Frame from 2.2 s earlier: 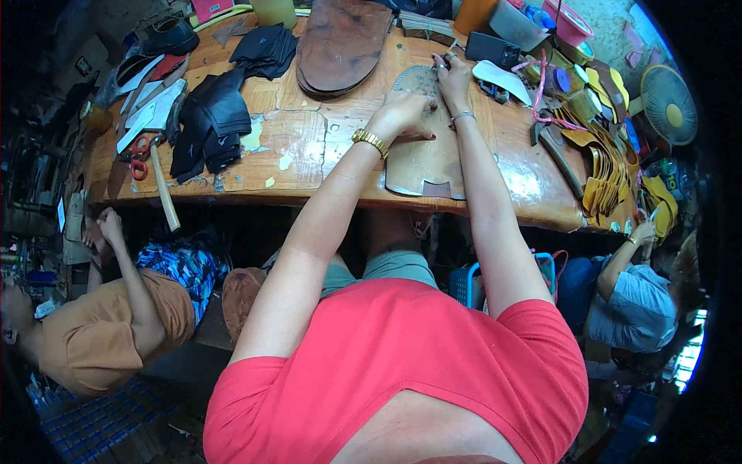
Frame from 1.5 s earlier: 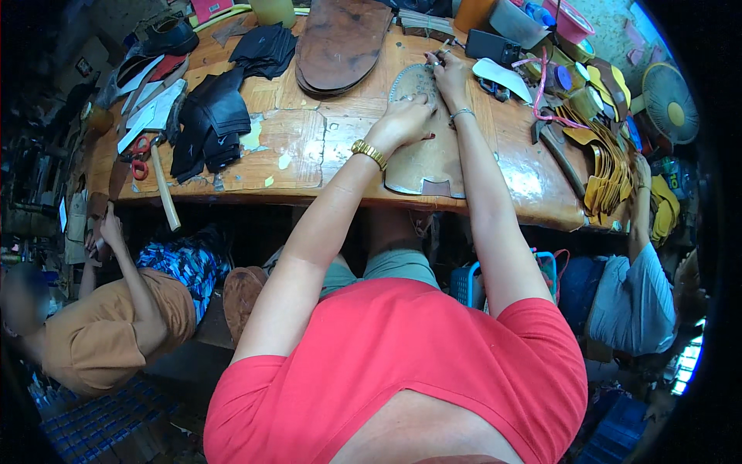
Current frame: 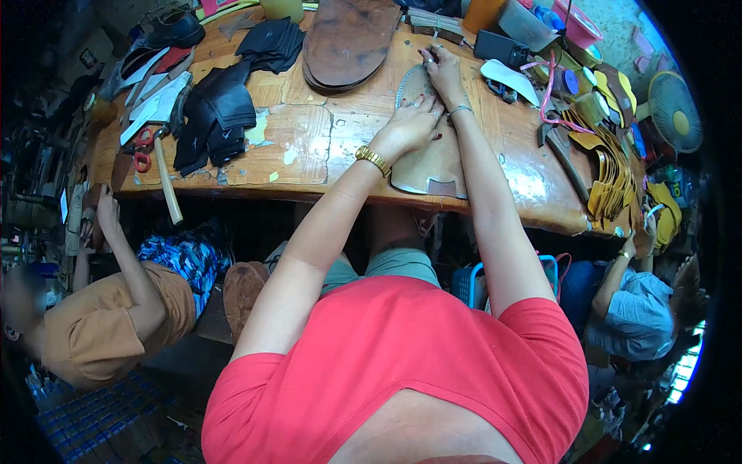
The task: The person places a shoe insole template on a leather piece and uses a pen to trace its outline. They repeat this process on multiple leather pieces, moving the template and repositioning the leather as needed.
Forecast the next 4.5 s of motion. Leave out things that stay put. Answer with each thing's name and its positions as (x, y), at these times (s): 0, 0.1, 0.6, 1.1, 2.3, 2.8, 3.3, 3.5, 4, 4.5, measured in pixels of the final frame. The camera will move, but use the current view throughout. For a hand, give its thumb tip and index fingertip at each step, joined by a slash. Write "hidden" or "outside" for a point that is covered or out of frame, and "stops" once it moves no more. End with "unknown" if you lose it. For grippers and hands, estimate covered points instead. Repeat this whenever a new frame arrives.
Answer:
thin pen: (434, 44) (434, 43) (433, 51) (435, 49) (431, 50) (432, 51) (430, 53) (425, 52) (412, 56) (417, 61)
left hand: (437, 133)/(440, 103) (436, 133)/(440, 102) (437, 134)/(439, 103) (436, 134)/(439, 107) (434, 132)/(433, 114) (435, 132)/(434, 113) (435, 133)/(434, 115) (435, 133)/(433, 115) (431, 132)/(431, 121) (435, 134)/(429, 121)
right hand: (421, 51)/(426, 50) (422, 48)/(426, 49) (424, 51)/(426, 54) (421, 50)/(425, 54) (417, 54)/(418, 58) (416, 56)/(417, 61) (414, 58)/(416, 62) (411, 59)/(415, 63) (402, 61)/(408, 61) (406, 63)/(409, 68)

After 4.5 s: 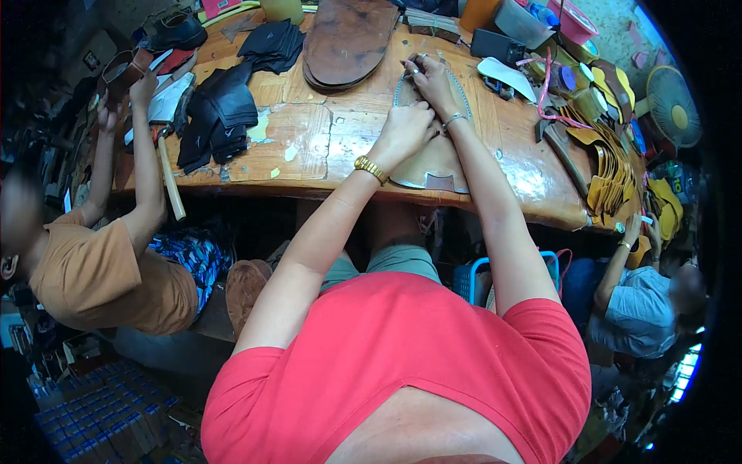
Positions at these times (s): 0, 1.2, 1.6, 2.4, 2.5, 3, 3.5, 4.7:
thin pen: (415, 60) (407, 69) (409, 75) (407, 81) (410, 78) (408, 79) (405, 84) (406, 89)
left hand: (433, 131)/(427, 118) (429, 137)/(421, 117) (428, 134)/(419, 119) (427, 136)/(418, 120) (428, 135)/(420, 119) (427, 135)/(416, 126) stops
right hand: (404, 63)/(408, 67) (399, 70)/(403, 70) (402, 71)/(404, 72) (399, 73)/(402, 76) (402, 71)/(404, 75) (397, 77)/(401, 79) (396, 80)/(400, 81) (396, 82)/(398, 85)

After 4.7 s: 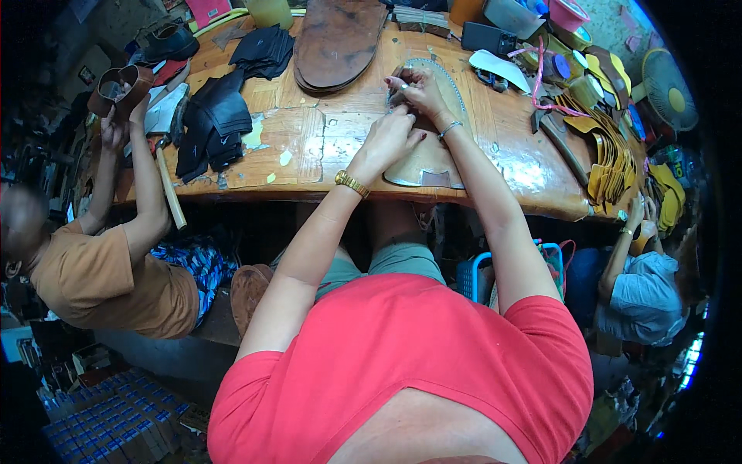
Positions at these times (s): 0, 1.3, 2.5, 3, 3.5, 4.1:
tan insole template: (425, 124) (428, 119) (516, 141) (521, 141) (527, 148) (527, 148)
thin pen: (398, 87) (480, 121) (563, 177) (564, 185) (500, 152) (455, 164)
rounded brown leather piece: hidden (429, 175) (426, 132) (439, 82) (343, 40) (343, 40)
wide curved brown leather upper: hidden hidden hidden hidden (114, 157) (161, 144)
left hand: (420, 134)/(408, 126) (425, 136)/(385, 89) (440, 113)/(461, 103) (413, 33)/(421, 24) (308, 43)/(280, 24) (175, 158)/(141, 146)
right hand: (387, 81)/(389, 84) (461, 117)/(467, 111) (554, 157)/(556, 154) (553, 162)/(554, 162) (485, 155)/(485, 152) (445, 145)/(436, 141)

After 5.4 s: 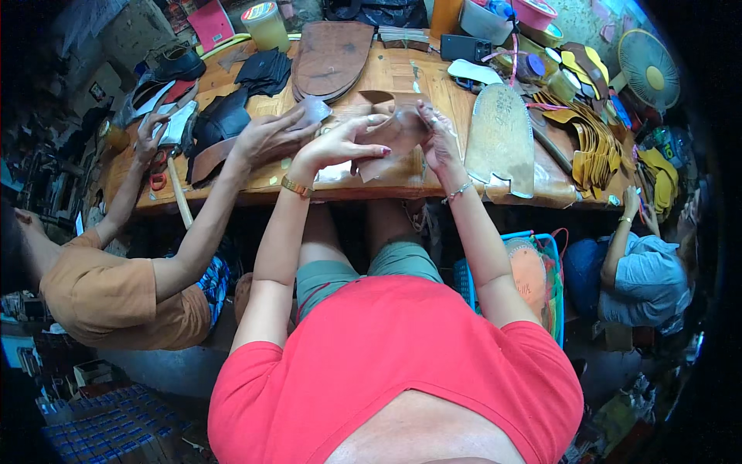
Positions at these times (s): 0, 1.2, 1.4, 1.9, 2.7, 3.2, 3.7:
wide curved brown leather upper: (392, 137) (420, 117) (426, 108) (470, 101) (461, 121) (462, 126) (457, 136)
long brown leather strip: (249, 145) (262, 142) (278, 133) (386, 128) (392, 136) stops
left hand: (387, 152)/(392, 120) (292, 130)/(282, 120) (310, 106)/(308, 102) (368, 81)/(364, 74) (379, 99)/(384, 83) (390, 101)/(387, 76) (383, 97)/(384, 78)
right hand: (420, 106)/(413, 104) (440, 110)/(446, 97) (444, 109)/(453, 97) (492, 107)/(505, 96) (485, 124)/(493, 110) (488, 124)/(491, 114) (486, 127)/(490, 122)

